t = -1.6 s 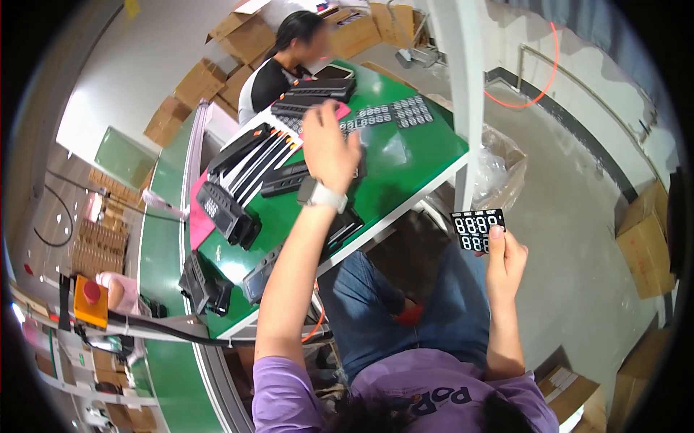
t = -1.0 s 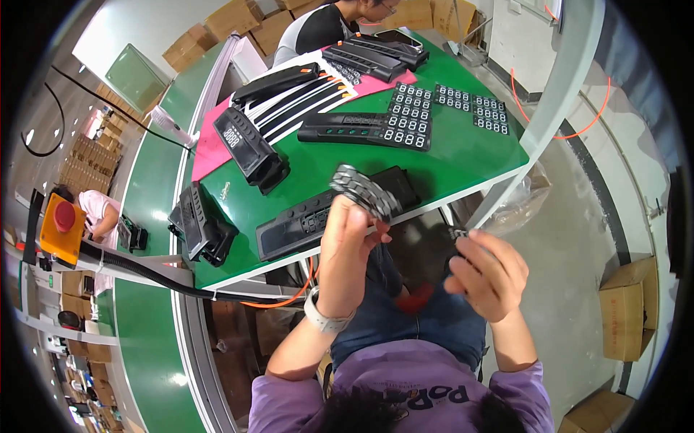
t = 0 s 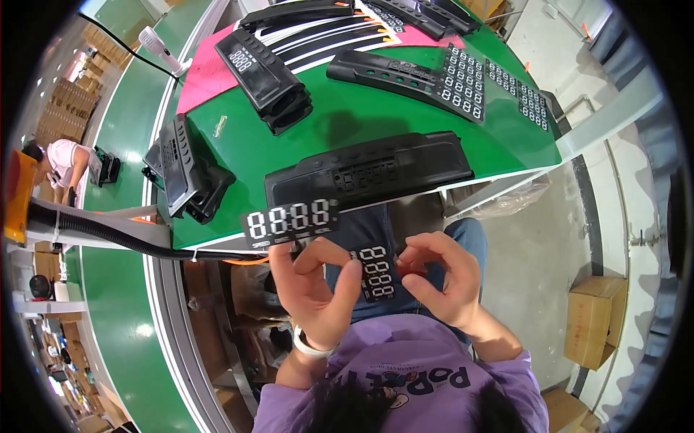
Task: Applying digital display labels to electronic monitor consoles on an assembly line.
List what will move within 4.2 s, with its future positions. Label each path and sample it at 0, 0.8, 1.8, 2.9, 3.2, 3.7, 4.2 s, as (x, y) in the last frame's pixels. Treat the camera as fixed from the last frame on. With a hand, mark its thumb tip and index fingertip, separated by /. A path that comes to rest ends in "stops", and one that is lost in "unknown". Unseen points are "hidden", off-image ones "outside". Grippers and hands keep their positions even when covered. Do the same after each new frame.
black 88:88 display label (first): (374, 273) (377, 165) (378, 193) (369, 189) stops
black 88:88 display label (second): (290, 222) (277, 137) (264, 165) (256, 171) (257, 171) (257, 166) (264, 171)
left hand: (353, 263)/(290, 218) (310, 171)/(294, 153) (308, 177)/(284, 167) (345, 184)/(279, 167) (343, 183)/(276, 169) (338, 181)/(273, 167) (342, 180)/(279, 168)
right hand: (400, 287)/(407, 241) (408, 156)/(411, 151) (407, 180)/(410, 178) (397, 177)/(403, 176) (398, 177)/(404, 174) (397, 171)/(403, 170) (394, 170)/(404, 168)

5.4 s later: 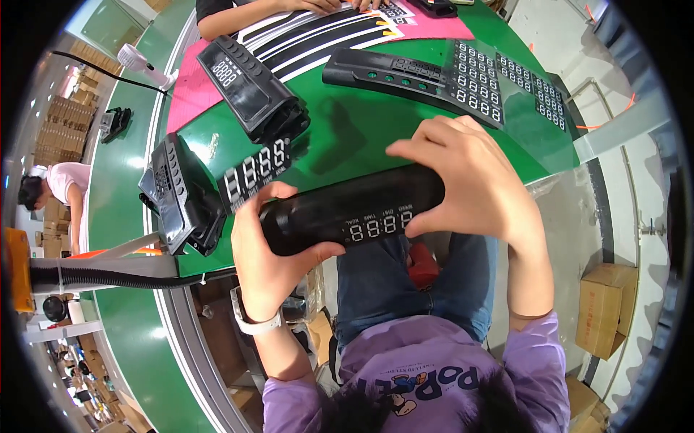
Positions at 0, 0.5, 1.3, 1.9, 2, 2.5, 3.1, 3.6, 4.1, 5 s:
black console housing pair (first): (354, 209) (370, 191) (362, 195) (379, 197) (375, 201) (357, 202) (361, 201) (368, 198) (379, 196) (384, 195)
black 88:88 display label (second): (256, 173) (248, 196) (365, 263) (402, 195) (390, 207) (392, 215) (389, 214) (389, 214) (385, 210) (378, 208)
left hand: (333, 240)/(270, 178) (291, 226)/(261, 204) (347, 272)/(334, 264) (360, 238)/(318, 175) (359, 241)/(313, 187) (358, 238)/(303, 192) (360, 243)/(300, 185) (361, 247)/(315, 196) (350, 255)/(348, 212) (344, 252)/(349, 214)
right hand: (416, 211)/(405, 146) (387, 236)/(396, 201) (381, 260)/(375, 228) (443, 187)/(443, 179) (430, 193)/(430, 188) (424, 207)/(426, 202) (423, 207)/(425, 201) (422, 207)/(427, 203) (415, 203)/(424, 205) (415, 199)/(430, 201)

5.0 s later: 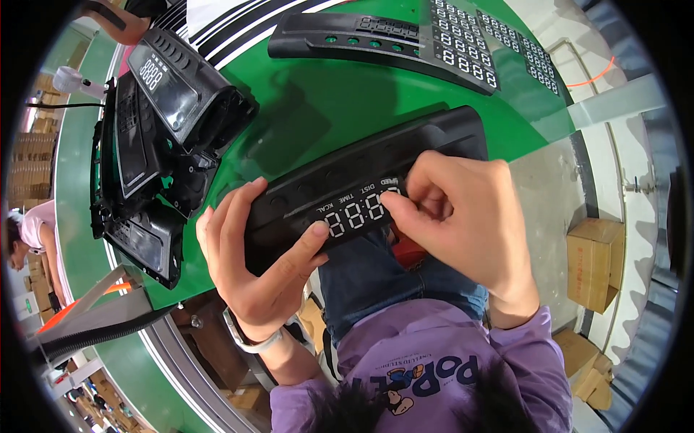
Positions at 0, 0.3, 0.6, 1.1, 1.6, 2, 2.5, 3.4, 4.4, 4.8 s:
black console housing pair (first): (360, 189) (361, 188) (371, 186) (368, 183) (353, 207) (407, 169) (186, 72) (181, 84) stops
black console housing pair (second): (130, 141) (130, 141) (130, 141) (130, 141) (130, 141) (130, 141) (130, 141) (125, 121) (133, 128) (93, 143)
black 88:88 display label (second): (356, 210) (360, 212) (360, 208) (362, 209) (344, 223) (237, 114) (177, 52) (164, 68) stops
left hand: (322, 260)/(320, 221) (322, 265)/(317, 225) (322, 265)/(314, 222) (313, 255)/(301, 229) (300, 245)/(271, 215) (309, 209)/(276, 162) (172, 57)/(184, 68) (170, 131)/(135, 143) (173, 140)/(143, 154) (142, 139)/(139, 142)
right hand: (400, 190)/(419, 191) (413, 167)/(445, 187) (368, 188)/(431, 190) (394, 183)/(425, 169) (422, 194)/(401, 154) (496, 162)/(527, 74) (441, 200)/(455, 162) (423, 208)/(436, 179) stops

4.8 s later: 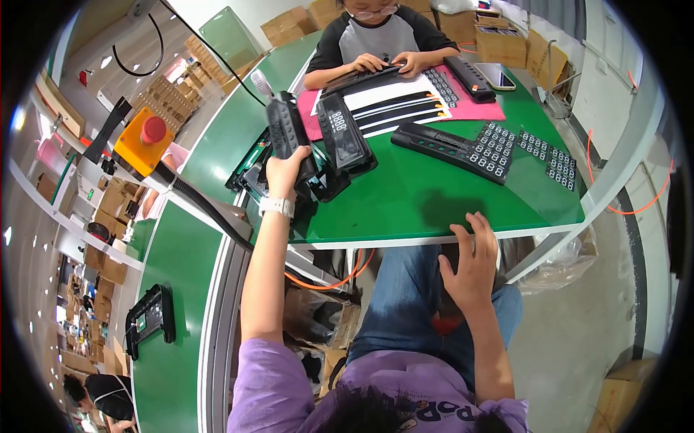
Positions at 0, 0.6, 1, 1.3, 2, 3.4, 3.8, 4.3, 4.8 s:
black console housing pair (second): (288, 132) (424, 213) (425, 213) (420, 215) (440, 215) stops
clear sheet of display labels: (520, 155) (520, 155) (520, 155) (520, 155) (468, 161) (510, 230) (513, 220) (504, 124) (518, 136)
black 88:88 display label (third): hidden hidden hidden hidden hidden hidden (527, 262) (568, 273) (492, 260)
black 88:88 display label (fourth): hidden hidden hidden hidden hidden hidden (535, 243) (575, 253) (498, 238)
left hand: (308, 150)/(302, 152) (381, 243)/(397, 196) (374, 252)/(374, 193) (374, 248)/(371, 199) (413, 149)/(438, 171) (513, 240)/(503, 250) (501, 207)/(494, 225) (481, 136)/(469, 150) (495, 237)/(478, 268)
right hand: (447, 257)/(455, 228) (439, 245)/(445, 197) (378, 265)/(375, 213) (460, 248)/(472, 203) (499, 214)/(494, 186) (514, 256)/(501, 263) (551, 242)/(548, 240) (597, 266)/(580, 268) (487, 269)/(501, 252)

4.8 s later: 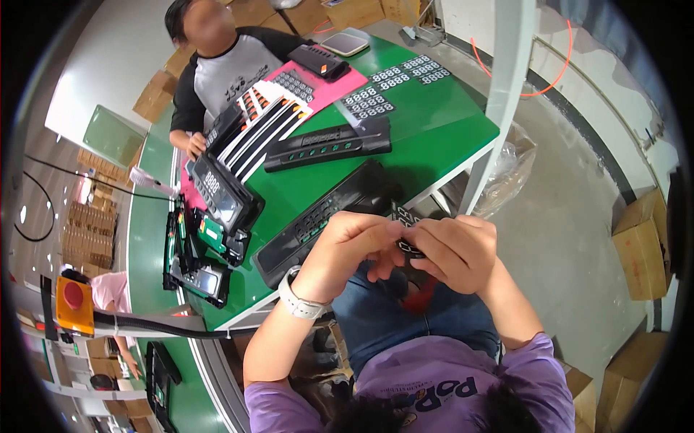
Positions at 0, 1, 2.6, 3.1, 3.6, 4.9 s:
black console housing pair (second): (320, 222) (320, 222) (308, 224) (305, 223) (308, 224) (322, 224)
black 88:88 display label (third): (410, 245) (331, 264) (328, 230) (328, 231) (320, 229) (318, 239)
black 88:88 display label (fourth): (404, 219) (255, 248) (247, 261) (246, 260) (247, 264) (253, 269)
left hand: (397, 223)/(400, 260) (314, 269)/(272, 240) (279, 245)/(263, 246) (278, 245)/(258, 243) (299, 243)/(252, 237) (316, 244)/(284, 238)
right hand: (412, 253)/(414, 232) (360, 277)/(355, 250) (342, 214)/(340, 213) (342, 214)/(340, 213) (343, 216)/(342, 213) (329, 227)/(333, 225)

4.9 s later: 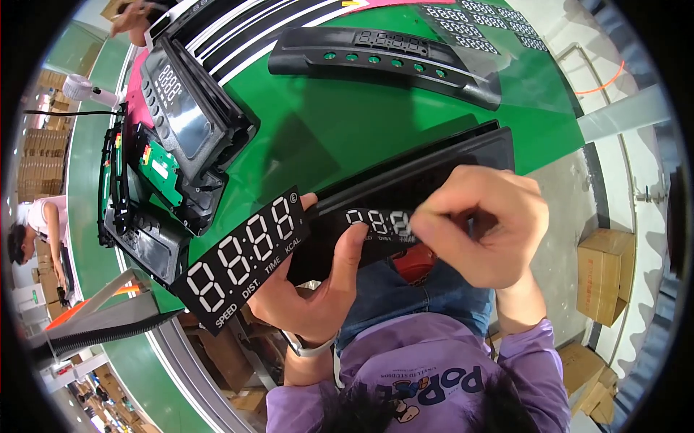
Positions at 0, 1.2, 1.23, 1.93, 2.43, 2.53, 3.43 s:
black 88:88 display label (third): (382, 225) (378, 208) (378, 209) (375, 206) (377, 203) (378, 202) (376, 189)
black 88:88 display label (fourth): (243, 260) (238, 253) (238, 253) (233, 251) (231, 250) (232, 248) (205, 217)
left hand: (360, 221)/(303, 204) (353, 223)/(297, 206) (353, 222)/(297, 205) (345, 216)/(246, 211) (341, 215)/(238, 210) (340, 216)/(239, 208) (312, 209)/(250, 197)
right hand: (414, 213)/(430, 217) (415, 187)/(428, 189) (415, 187)/(428, 188) (406, 195)/(424, 175) (416, 191)/(422, 169) (415, 190)/(422, 168) (441, 150)/(451, 118)

